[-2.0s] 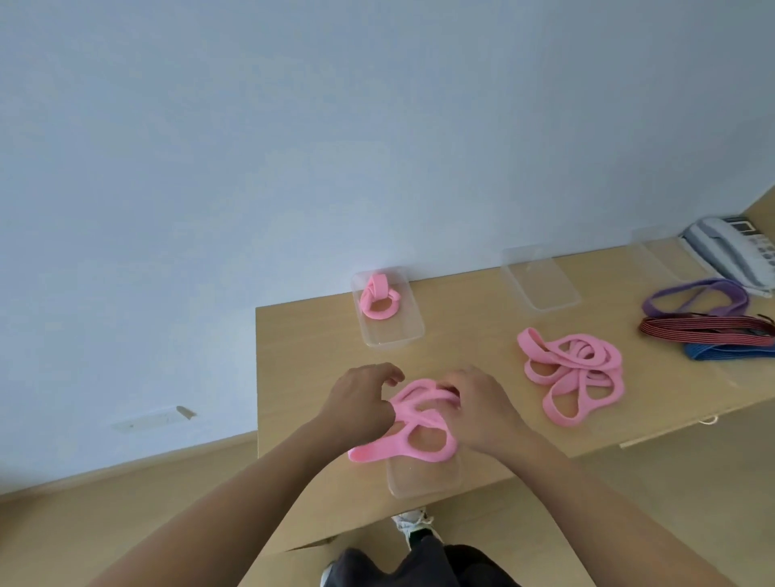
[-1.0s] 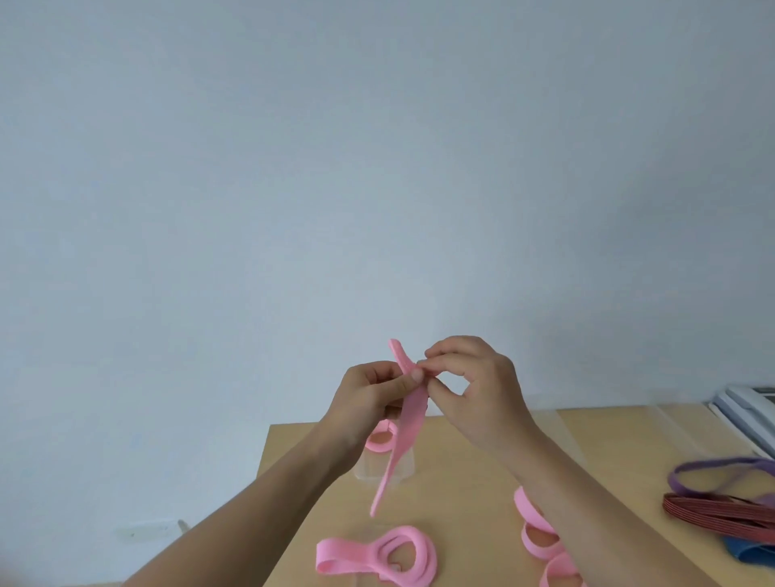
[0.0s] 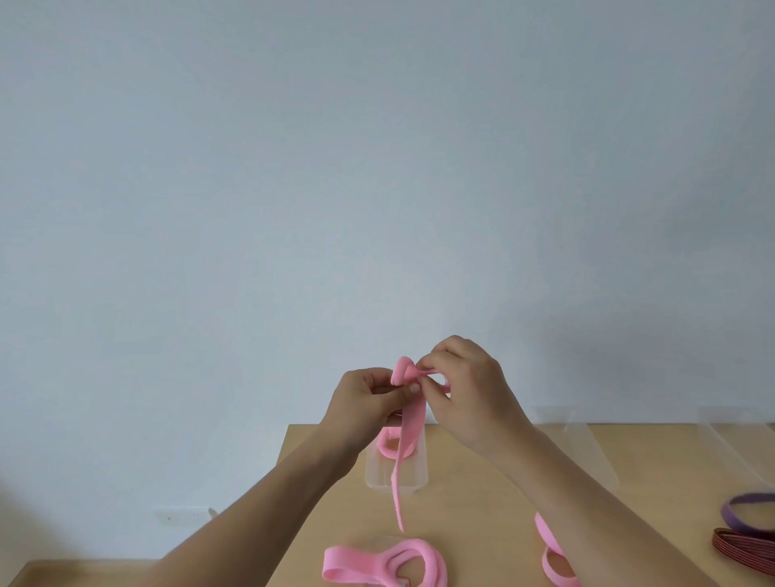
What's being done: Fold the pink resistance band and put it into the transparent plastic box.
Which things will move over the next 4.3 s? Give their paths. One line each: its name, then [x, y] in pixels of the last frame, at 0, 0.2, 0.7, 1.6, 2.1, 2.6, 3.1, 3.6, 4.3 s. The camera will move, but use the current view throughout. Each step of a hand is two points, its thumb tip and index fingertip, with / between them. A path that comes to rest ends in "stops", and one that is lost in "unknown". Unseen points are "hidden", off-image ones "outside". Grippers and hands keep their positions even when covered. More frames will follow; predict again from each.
pink figure-eight resistance band: [412, 418] [409, 427] [405, 429] [407, 443] [405, 445] [399, 439] [403, 437] [400, 443] [405, 436]
left hand: [414, 388]/[422, 391] [384, 396]/[414, 390] [399, 401]/[422, 403] [417, 405]/[424, 401] [419, 401]/[430, 414] [405, 410]/[420, 403] [387, 380]/[413, 411] [409, 411]/[411, 393] [418, 417]/[414, 391]
right hand: [424, 375]/[418, 372] [426, 374]/[422, 381] [426, 387]/[419, 392] [430, 392]/[426, 388] [432, 404]/[427, 405] [423, 404]/[410, 388] [431, 408]/[418, 398] [422, 415]/[403, 399] [434, 402]/[422, 406]

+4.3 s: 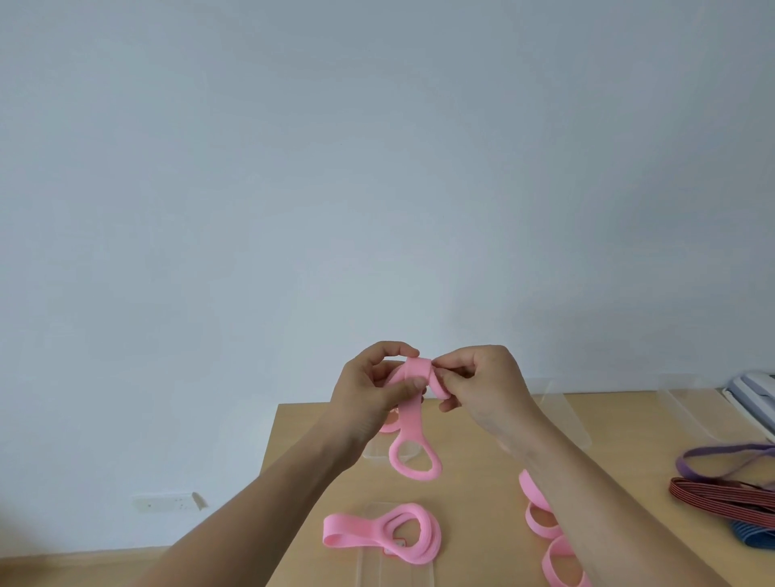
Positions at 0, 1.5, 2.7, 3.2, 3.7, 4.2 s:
pink figure-eight resistance band: [412, 402] [414, 399] [398, 390] [369, 385] [330, 403] [332, 427]
left hand: [425, 383]/[419, 359] [422, 370]/[425, 387] [403, 376]/[410, 381] [374, 353]/[400, 377] [342, 409]/[366, 400] [343, 437]/[369, 422]
right hand: [438, 370]/[427, 373] [431, 357]/[427, 341] [417, 370]/[412, 362] [391, 382]/[388, 374] [355, 392]/[344, 387] [356, 439]/[351, 427]

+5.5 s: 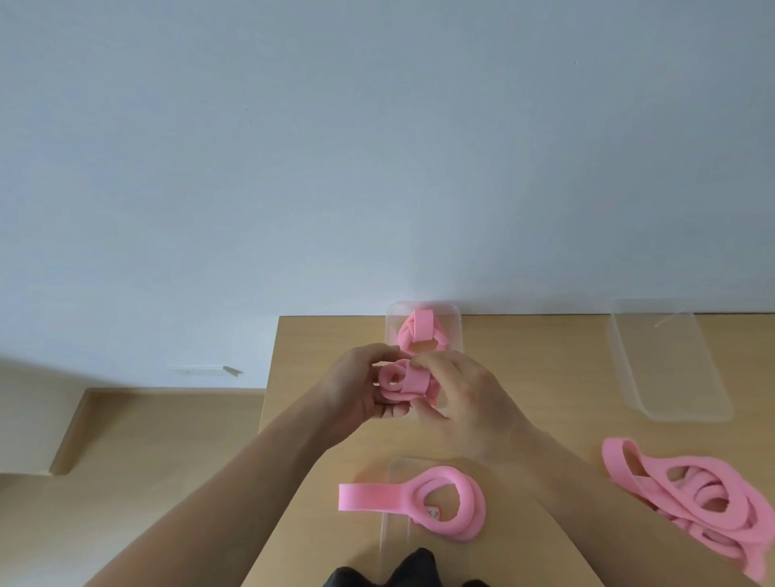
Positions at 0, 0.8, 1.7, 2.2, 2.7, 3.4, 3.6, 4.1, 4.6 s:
pink figure-eight resistance band: [408, 381] [407, 360] [414, 381] stops
pink figure-eight resistance band: [412, 500] [412, 500] [407, 538] outside outside outside outside [519, 579] [516, 552]
left hand: [400, 356]/[412, 365] [385, 371]/[379, 374] [372, 504]/[412, 466] [444, 566]/[454, 552] outside outside/[583, 526] [533, 531]/[615, 529] [506, 497]/[534, 417] [581, 553]/[505, 403]
right hand: [417, 397]/[413, 364] [412, 381]/[416, 378] [444, 503]/[443, 499] outside outside [585, 491]/[595, 517] [609, 505]/[621, 586] [610, 519]/[596, 515] [597, 482]/[584, 500]

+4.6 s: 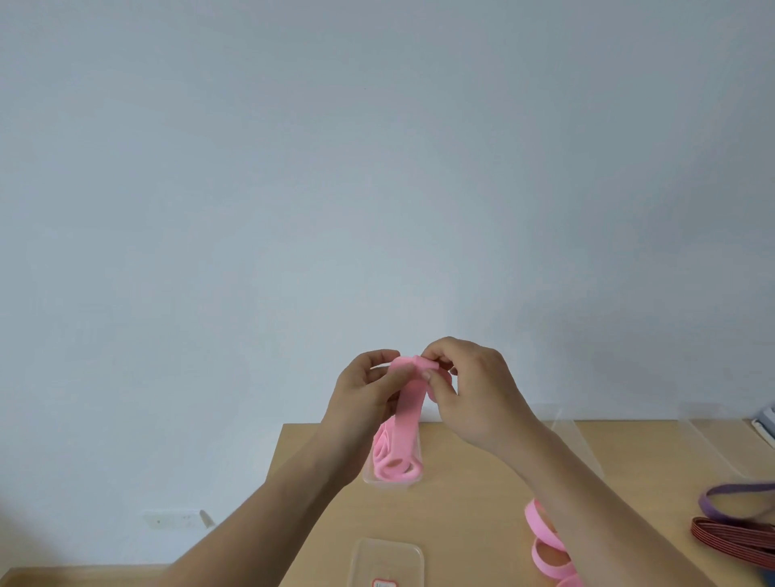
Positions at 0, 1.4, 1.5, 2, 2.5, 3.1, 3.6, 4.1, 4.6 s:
pink figure-eight resistance band: [409, 405] [403, 416] [403, 416] [407, 426] [399, 428] [379, 430] [361, 434] [386, 413] [426, 394]
left hand: [416, 369]/[406, 360] [408, 388]/[419, 386] [408, 388]/[422, 379] [414, 373]/[425, 406] [388, 364]/[416, 398] [383, 408]/[390, 380] [373, 396]/[384, 423] [395, 368]/[406, 401] [428, 373]/[440, 378]
right hand: [428, 367]/[424, 372] [428, 373]/[420, 352] [427, 377]/[415, 358] [431, 390]/[423, 382] [422, 403]/[404, 395] [399, 407]/[386, 389] [388, 402]/[376, 395] [415, 390]/[401, 373] [441, 371]/[435, 353]

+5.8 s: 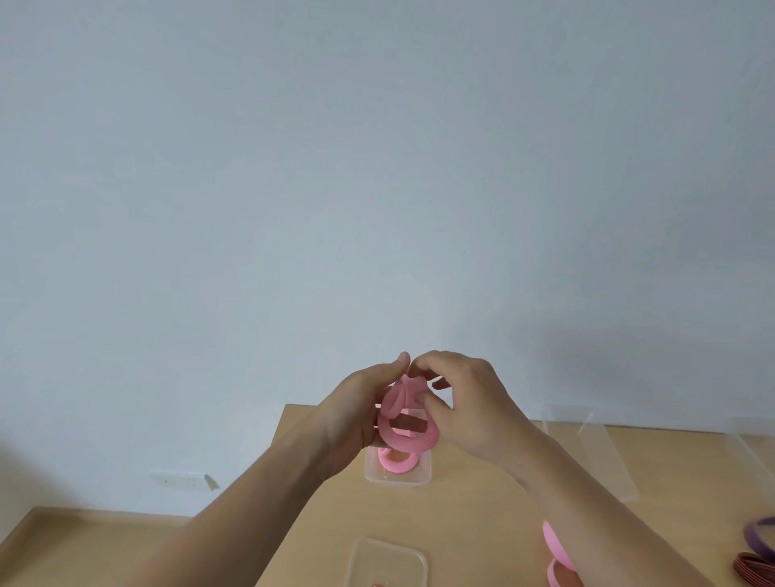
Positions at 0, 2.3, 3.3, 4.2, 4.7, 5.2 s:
pink figure-eight resistance band: [407, 407] [389, 451] [400, 464] stops
pink figure-eight resistance band: [556, 542] [556, 542] [556, 542] [641, 566] [684, 564] outside
left hand: [410, 355]/[430, 383] [370, 466]/[362, 448] [540, 553]/[545, 526] [602, 549]/[597, 524] [606, 542]/[606, 497] [724, 510]/[748, 524]
right hand: [423, 388]/[406, 379] [393, 462]/[393, 461] outside/[632, 573] [656, 569]/[655, 552] [692, 531]/[663, 506] outside

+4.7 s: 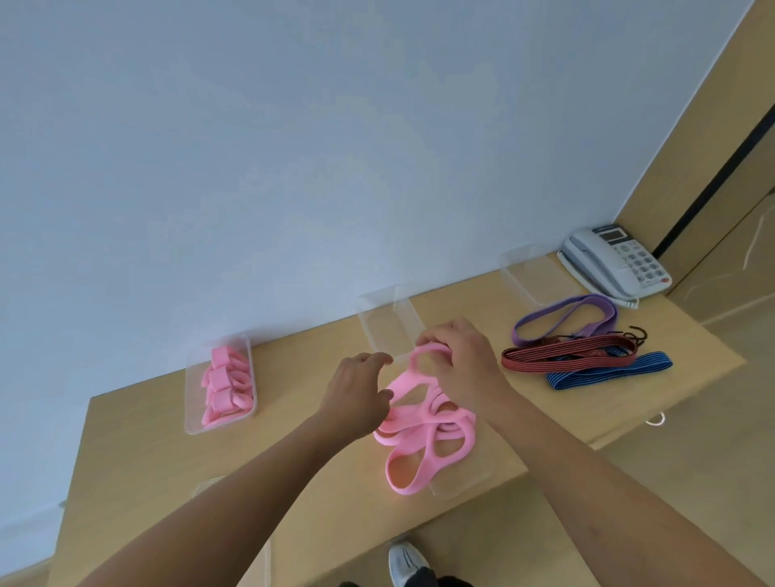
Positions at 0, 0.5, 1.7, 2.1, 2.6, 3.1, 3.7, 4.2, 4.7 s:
pink figure-eight resistance band: [413, 381] [404, 362] [388, 343] [401, 326] [398, 336] [404, 322] [407, 335] [406, 347] [394, 333]
left hand: [388, 388]/[390, 354] [398, 332]/[413, 336] [384, 291]/[404, 295] [401, 281]/[418, 287] [406, 276]/[412, 296] [374, 275]/[408, 284] [395, 315]/[422, 292] [407, 322]/[411, 291] [404, 295]/[415, 313]
right hand: [439, 353]/[418, 343] [437, 281]/[420, 262] [405, 286]/[397, 281] [422, 271]/[408, 263] [422, 270]/[416, 268] [419, 273]/[415, 275] [425, 289]/[394, 291] [424, 300]/[408, 296] [421, 286]/[414, 282]

